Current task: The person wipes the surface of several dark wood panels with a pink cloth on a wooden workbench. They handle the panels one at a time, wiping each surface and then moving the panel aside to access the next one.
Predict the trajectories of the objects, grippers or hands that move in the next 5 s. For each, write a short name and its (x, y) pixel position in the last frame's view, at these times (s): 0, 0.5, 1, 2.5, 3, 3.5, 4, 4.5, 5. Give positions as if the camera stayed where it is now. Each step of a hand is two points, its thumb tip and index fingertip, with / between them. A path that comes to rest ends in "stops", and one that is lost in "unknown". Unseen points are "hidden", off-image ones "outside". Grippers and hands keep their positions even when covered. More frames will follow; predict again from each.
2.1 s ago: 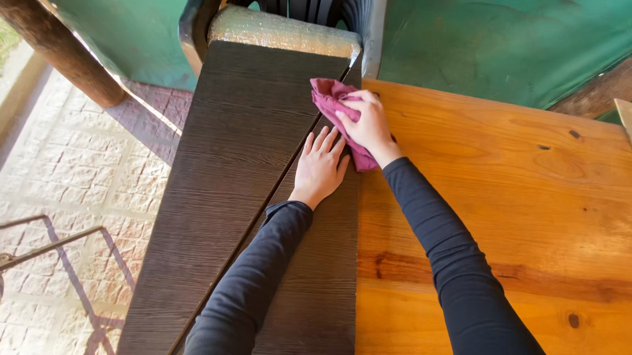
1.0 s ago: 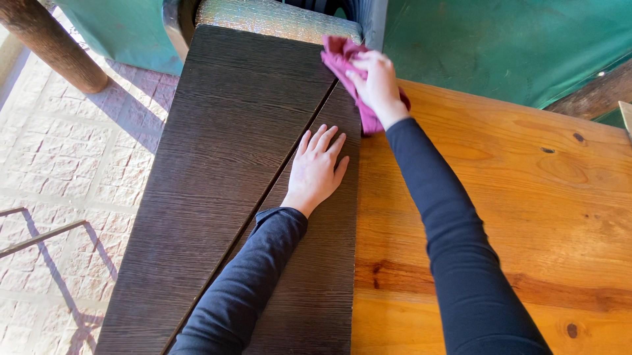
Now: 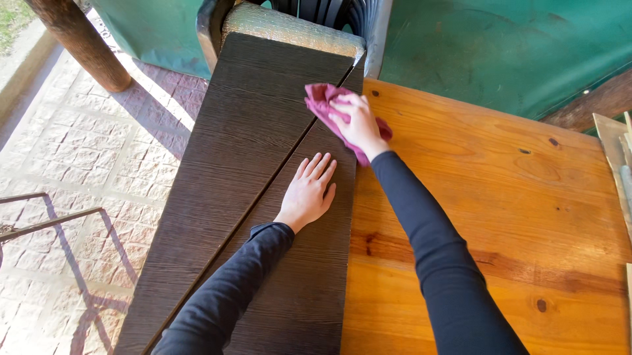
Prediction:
pink cloth: (342, 118) (343, 121) (325, 167) (305, 219) (308, 194) (292, 226) (274, 276) (285, 283) (303, 267)
left hand: (334, 184)/(336, 162) (327, 206)/(331, 185) (321, 223)/(325, 202) (302, 286)/(306, 263) (282, 329)/(290, 304) (266, 347)/(275, 322) (259, 354)/(264, 326) outside/(260, 330) outside/(254, 343)
right hand: (331, 116)/(330, 103) (330, 118)/(330, 104) (312, 172)/(308, 158) (289, 228)/(285, 215) (294, 193)/(293, 179) (276, 227)/(273, 215) (259, 282)/(254, 267) (270, 280)/(270, 265) (287, 261)/(289, 245)

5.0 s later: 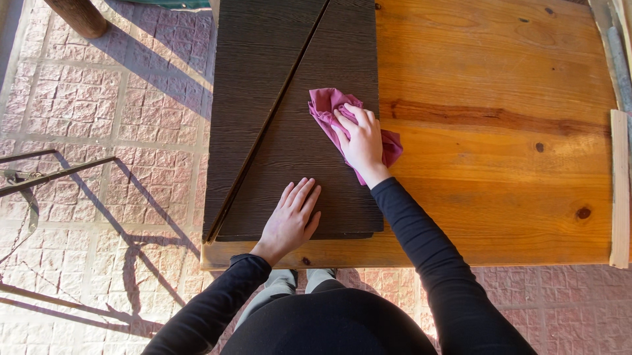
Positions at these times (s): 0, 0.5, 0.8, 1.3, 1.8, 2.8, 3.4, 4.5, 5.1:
pink cloth: (349, 130) (330, 162) (320, 143) (315, 151) (276, 203) (282, 201) (523, 171) (541, 204) (626, 213)
left hand: (320, 214)/(321, 188) (311, 223)/(310, 204) (304, 230)/(303, 214) (290, 244)/(293, 225) (273, 246)/(275, 238) (272, 247)/(271, 245) (442, 211)/(438, 210) (499, 205)/(499, 183) (558, 205)/(556, 182)
right hand: (334, 126)/(335, 112) (316, 162)/(313, 149) (303, 141)/(302, 128) (297, 151)/(293, 137) (263, 214)/(255, 202) (273, 203)/(267, 191) (532, 159)/(538, 149) (542, 191)/(546, 181) outside

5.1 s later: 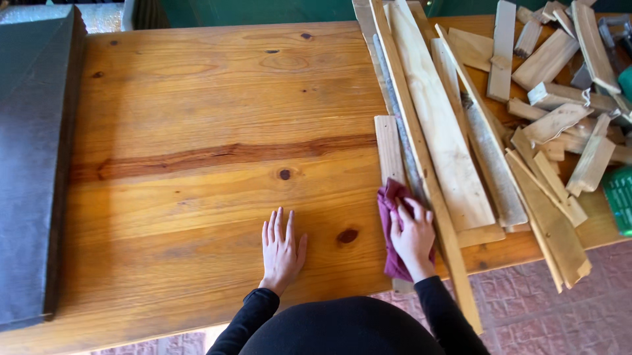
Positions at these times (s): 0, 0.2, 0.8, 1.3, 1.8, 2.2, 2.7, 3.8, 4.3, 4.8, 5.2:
triangular dark wood panel: (28, 202) (28, 202) (28, 202) (28, 202) (28, 202) (28, 217) (64, 223) (252, 203) (293, 201) stops
left hand: (305, 236)/(293, 212) (325, 239)/(317, 217) (325, 238)/(320, 219) (215, 239)/(210, 220) outside outside (26, 193)/outside (215, 153)/(202, 149) (264, 158)/(249, 152) (268, 163)/(252, 153) (268, 164)/(253, 152)
right hand: (393, 214)/(396, 201) (389, 217)/(390, 201) (386, 218)/(393, 206) (254, 238)/(252, 221) (72, 229)/(93, 209) (39, 207)/(94, 194) (86, 198)/(129, 192) (278, 169)/(293, 165) (321, 169)/(331, 166) (325, 174)/(334, 170) (325, 179)/(332, 172)

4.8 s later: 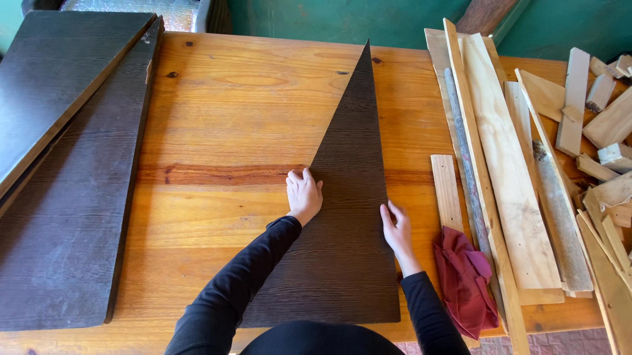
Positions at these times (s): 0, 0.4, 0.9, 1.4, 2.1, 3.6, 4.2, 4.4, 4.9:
pink cloth: (466, 281) (466, 281) (466, 281) (461, 267) (339, 268) (84, 253) (107, 49) (149, 32) (134, 28)
triangular dark wood panel: (342, 227) (341, 227) (314, 161) stops
left hand: (321, 183)/(306, 171) (321, 184)/(308, 170) (318, 199)/(305, 177) (317, 270)/(319, 246) (295, 269)/(289, 243) outside (83, 109)/(80, 88) (79, 104)/(78, 84) (75, 101)/(78, 82)
right hand: (380, 205)/(387, 200) (378, 208)/(385, 201) (413, 220)/(428, 202) (448, 264)/(466, 250) (329, 266)/(328, 241) (67, 248)/(71, 221) (99, 43)/(103, 26) (139, 22)/(154, 12) (127, 23)/(131, 12)

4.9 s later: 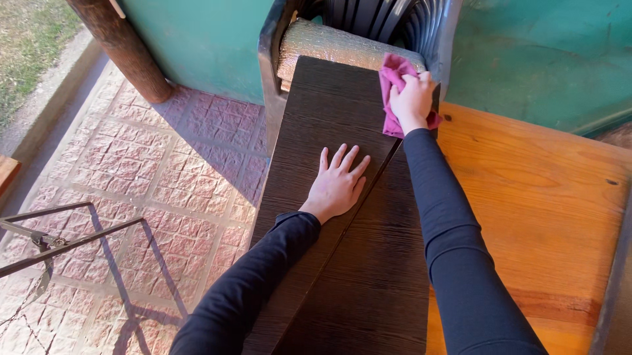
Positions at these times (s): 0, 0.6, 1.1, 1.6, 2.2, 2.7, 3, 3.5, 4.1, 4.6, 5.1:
pink cloth: (403, 95) (401, 94) (357, 104) (361, 85) (339, 87) (342, 101) (328, 124) (353, 122) (339, 128) (333, 138) (307, 186)
left hand: (363, 180)/(369, 158) (364, 177)/(367, 157) (362, 174)/(360, 151) (338, 148)/(327, 124) (339, 149)/(327, 125) (336, 174)/(325, 143) (335, 183)/(327, 150) (333, 197)/(326, 163) (328, 237)/(334, 202) (327, 253)/(332, 216) (322, 267)/(326, 229)
right hand: (394, 88)/(403, 77) (393, 83)/(398, 80) (346, 97)/(349, 82) (350, 74)/(355, 64) (328, 77)/(333, 67) (335, 98)/(335, 83) (321, 123)/(317, 108) (346, 119)/(344, 103) (332, 124)/(328, 110) (326, 134)/(319, 119) (301, 184)/(290, 170)

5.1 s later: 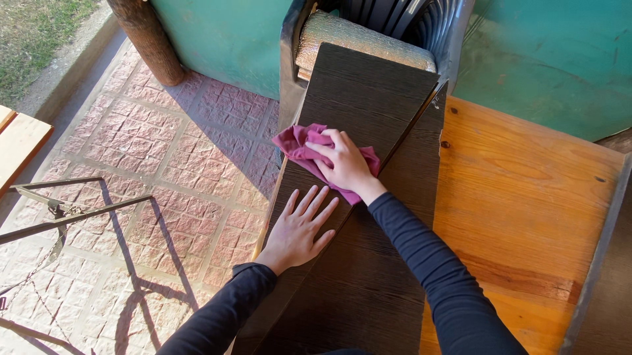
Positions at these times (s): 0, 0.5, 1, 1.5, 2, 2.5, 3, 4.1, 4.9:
pink cloth: (324, 160) (343, 140) (320, 179) (331, 160) (307, 199) (306, 201) (308, 199) (275, 278) (249, 347)
left hand: (334, 233)/(339, 200) (330, 254)/(333, 218) (329, 268)/(328, 228) (320, 295)/(319, 249) (313, 305)/(311, 259) (301, 326)/(296, 279) (295, 331)/(292, 289) outside/(255, 351) outside
right hand: (316, 160)/(307, 146) (334, 138)/(328, 123) (311, 181)/(302, 168) (321, 157)/(317, 142) (297, 198)/(293, 189) (298, 201)/(291, 188) (300, 197)/(294, 185) (266, 277)/(257, 264) (245, 351)/(233, 339)

